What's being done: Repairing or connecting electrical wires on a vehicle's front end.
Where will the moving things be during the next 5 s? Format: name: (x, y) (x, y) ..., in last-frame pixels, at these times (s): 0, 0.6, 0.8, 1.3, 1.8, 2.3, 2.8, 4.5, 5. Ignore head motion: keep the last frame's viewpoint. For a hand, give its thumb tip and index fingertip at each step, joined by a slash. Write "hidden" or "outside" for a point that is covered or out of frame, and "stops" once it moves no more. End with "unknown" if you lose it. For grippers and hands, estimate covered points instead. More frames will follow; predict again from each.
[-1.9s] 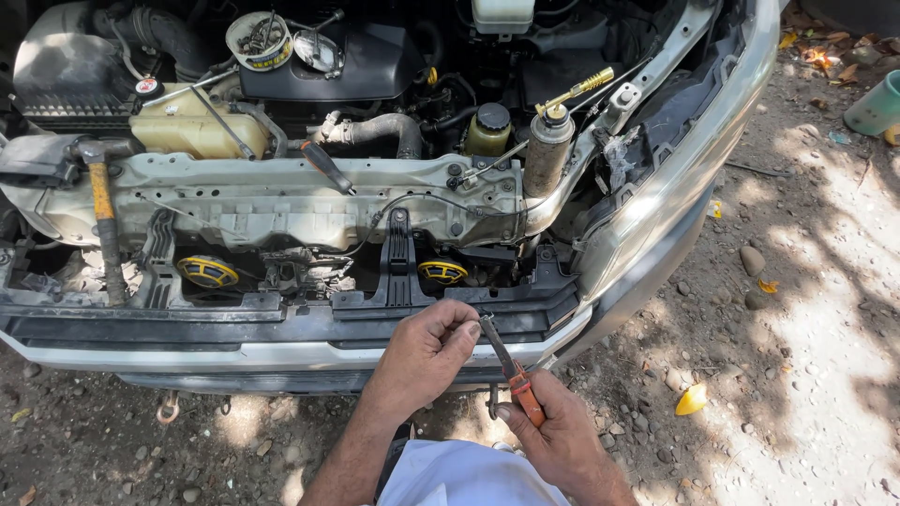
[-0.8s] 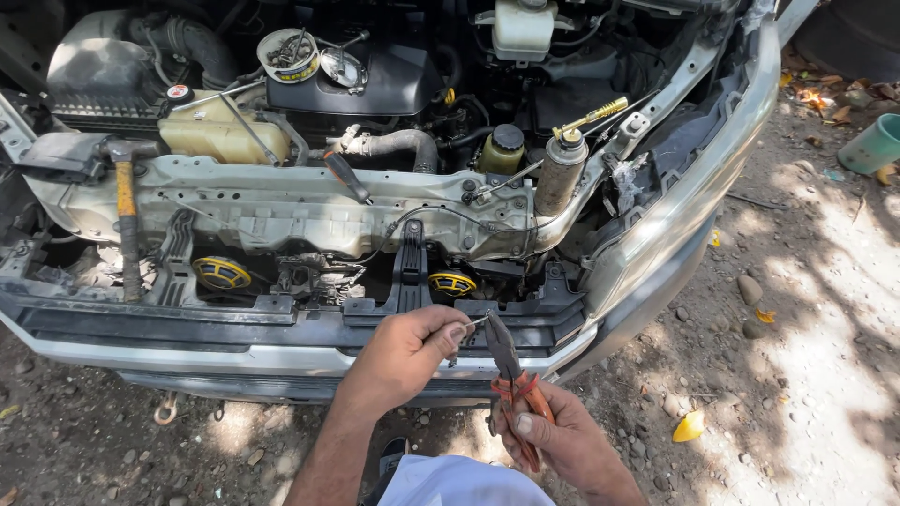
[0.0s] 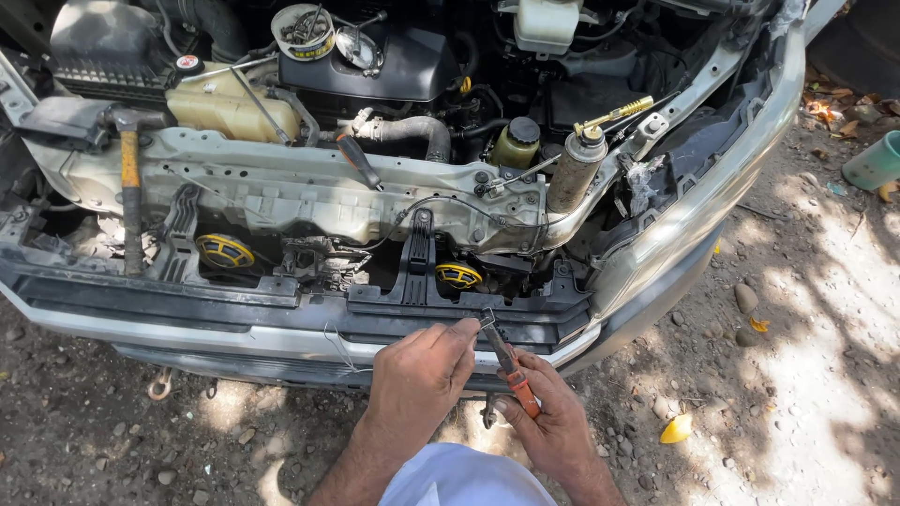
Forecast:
orange-handled pliers: (513, 374) (507, 386) (507, 386) (512, 393) (493, 396) (492, 395) (380, 305) (279, 164) (279, 164)
thin metal wire: (482, 325) (472, 332) (473, 335) (464, 338) (454, 341) (444, 344) (240, 392) hidden hidden
left hand: (473, 348)/(473, 324) (457, 346)/(469, 332) (458, 348)/(470, 333) (469, 344)/(480, 329) (440, 362)/(452, 349) (437, 358)/(448, 346) (234, 413)/(244, 403) unknown
right hand: (498, 405)/(504, 376) (517, 423)/(503, 410) (513, 422)/(499, 402) (516, 424)/(503, 397) (505, 434)/(489, 405) (500, 421)/(482, 409) (393, 336)/(408, 321) (100, 61)/(124, 62) outside

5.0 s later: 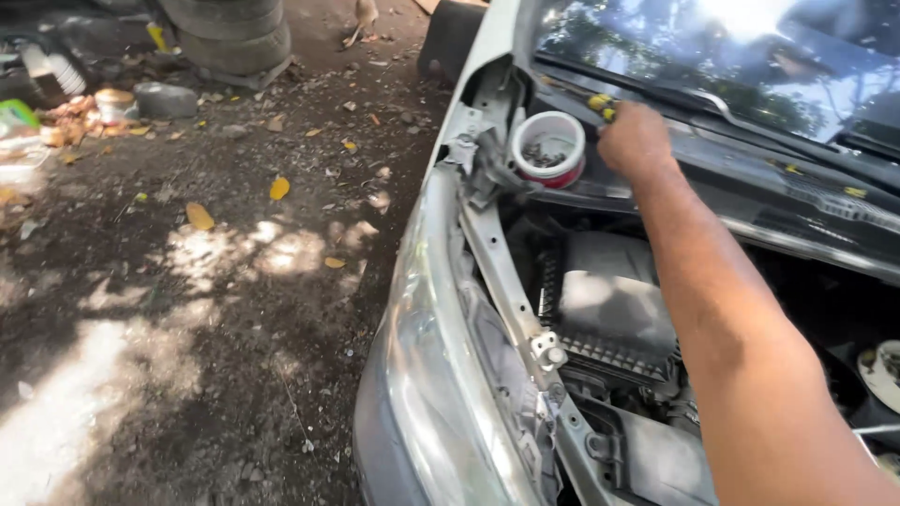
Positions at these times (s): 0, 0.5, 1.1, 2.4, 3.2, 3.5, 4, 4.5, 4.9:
yellow-handled needle-nose pliers: (600, 105) (776, 220) outside outside outside outside outside outside outside
right hand: (602, 126)/(617, 114) (789, 269)/(763, 267) outside outside outside outside outside outside outside

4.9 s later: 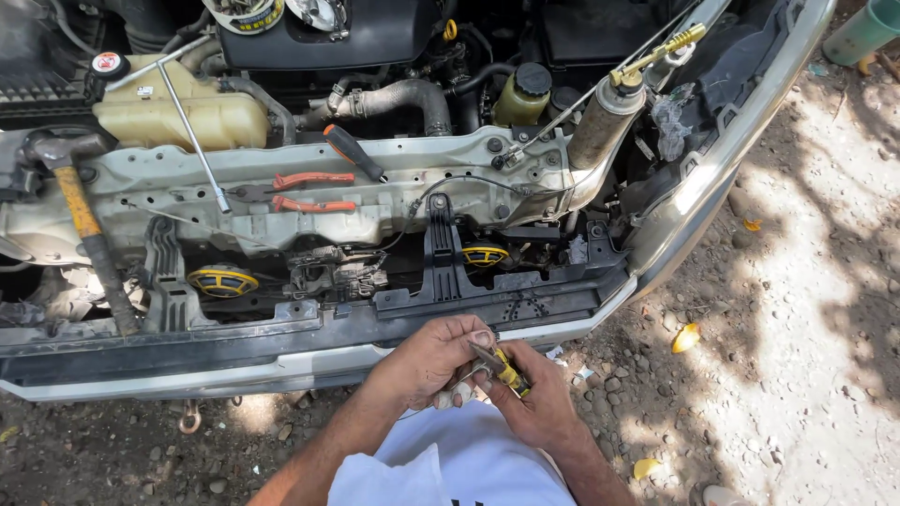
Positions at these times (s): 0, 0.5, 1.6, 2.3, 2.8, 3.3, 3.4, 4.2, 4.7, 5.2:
yellow-handled needle-nose pliers: (503, 370) (506, 347) (505, 352) (494, 361) (501, 370) (478, 364) (467, 320) (444, 276) stops
thin metal wire: (461, 378) (467, 352) (466, 356) (456, 350) (449, 368) (373, 363) (356, 355) (446, 339) (515, 374) (511, 348)
left hand: (486, 333)/(491, 349) (481, 309)/(488, 324) (486, 320)/(488, 328) (462, 324)/(464, 338) (459, 346)/(464, 354) (382, 332)/(387, 338) (358, 333)/(364, 337) (439, 327)/(445, 331) (519, 366)/(519, 368) (514, 343)/(518, 339)
right hand: (482, 379)/(487, 359) (480, 355)/(484, 346) (491, 368)/(485, 352) (487, 378)/(484, 350) (507, 382)/(498, 344) (481, 375)/(480, 357) (460, 335)/(477, 304) (458, 345)/(455, 332) (530, 372)/(529, 367) (561, 311)/(562, 305)

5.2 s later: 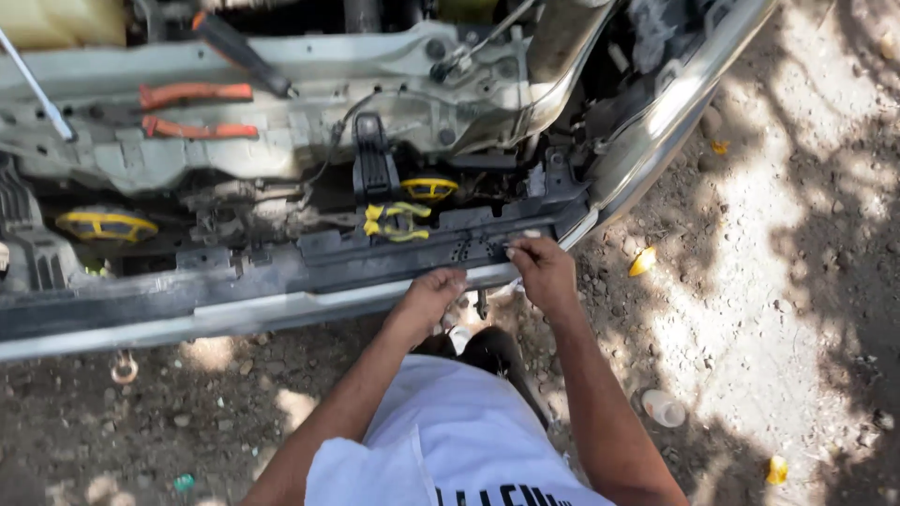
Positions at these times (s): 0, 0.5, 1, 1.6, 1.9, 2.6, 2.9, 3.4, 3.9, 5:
thin metal wire: (458, 292) (456, 287) (456, 277) (455, 273) (454, 273) (455, 271) (457, 270) (454, 266) (457, 263) (477, 276)
left hand: (461, 288)/(467, 283) (455, 273)/(459, 266) (455, 268)/(460, 264) (454, 267)/(460, 263) (454, 267)/(460, 263) (455, 264)/(460, 266) (455, 263)/(461, 265) (453, 260)/(458, 265) (455, 256)/(460, 265) (478, 264)/(486, 256)
right hand: (510, 254)/(512, 246) (483, 255)/(481, 248) (470, 255)/(468, 246) (468, 255)/(467, 247) (464, 255)/(464, 247) (464, 257)/(459, 251) (461, 254)/(457, 248) (461, 255)/(458, 248) (467, 254)/(463, 248) (502, 246)/(498, 239)

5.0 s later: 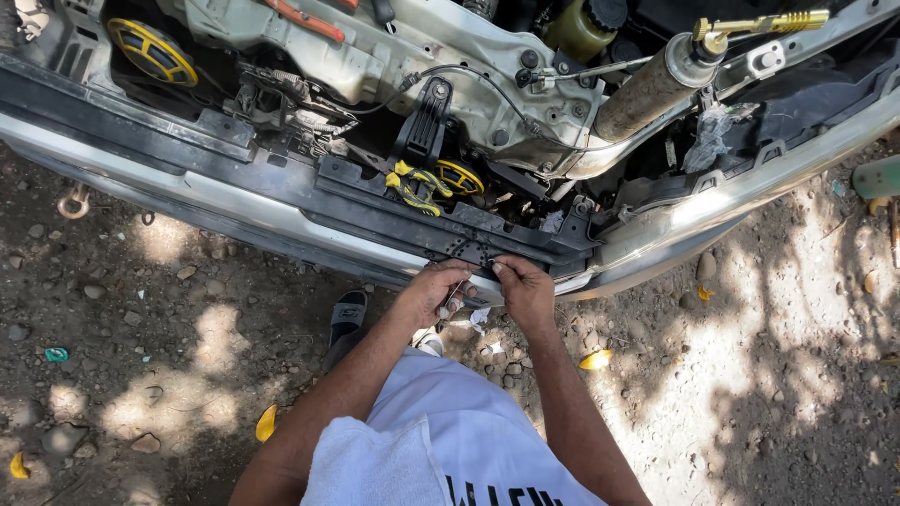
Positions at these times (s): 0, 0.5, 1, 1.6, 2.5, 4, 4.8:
yellow-handled needle-nose pliers: (404, 179) (404, 179) (404, 179) (404, 179) (404, 179) (454, 336) (466, 317)
thin metal wire: (460, 284) (464, 279) (480, 272) (470, 280) (471, 282) (416, 324) (471, 286)
left hand: (466, 273)/(476, 270) (473, 269)/(474, 272) (478, 266)/(473, 273) (479, 263)/(475, 275) (476, 267)/(473, 283) (470, 288)/(475, 313) (481, 299)/(471, 310)
right hand: (497, 266)/(496, 259) (493, 268)/(491, 258) (491, 268)/(490, 260) (509, 278)/(500, 286) (486, 268)/(477, 282) (451, 361)/(440, 351) (450, 334)/(442, 346)

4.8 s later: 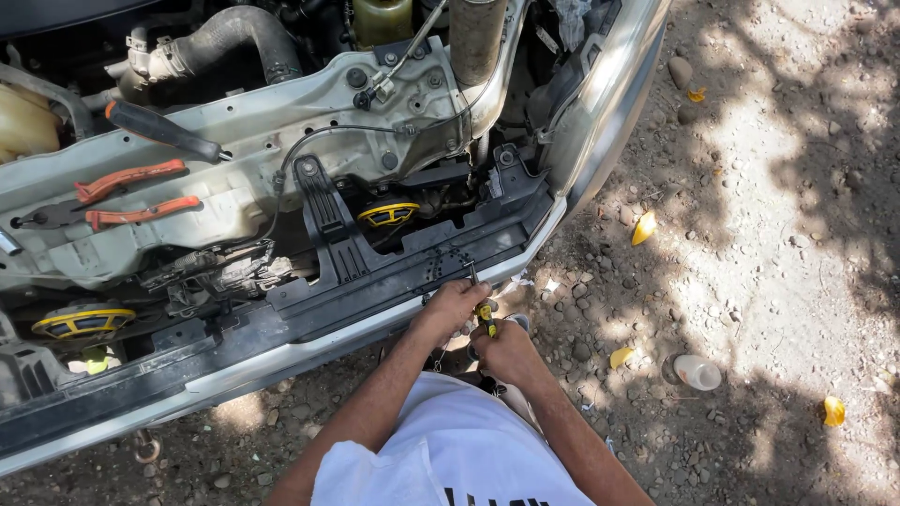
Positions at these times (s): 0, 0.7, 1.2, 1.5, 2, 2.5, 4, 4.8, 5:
thin metal wire: (470, 282) (467, 279) (465, 273) (468, 272) (466, 274) (465, 273) (465, 282) (445, 306) (445, 312)
left hand: (486, 286)/(487, 298) (483, 286)/(487, 298) (462, 272)/(485, 295) (462, 271)/(482, 293) (461, 270)/(485, 293) (466, 280)/(475, 291) (460, 270)/(477, 274) (435, 271)/(458, 284) (410, 253)/(442, 261)
right hand: (480, 338)/(482, 350) (482, 342)/(483, 347) (482, 338)/(482, 345) (486, 332)/(491, 345) (487, 332)/(492, 345) (485, 333)/(489, 343) (482, 334)/(485, 336) (470, 362)/(471, 348) (456, 345)/(458, 342)

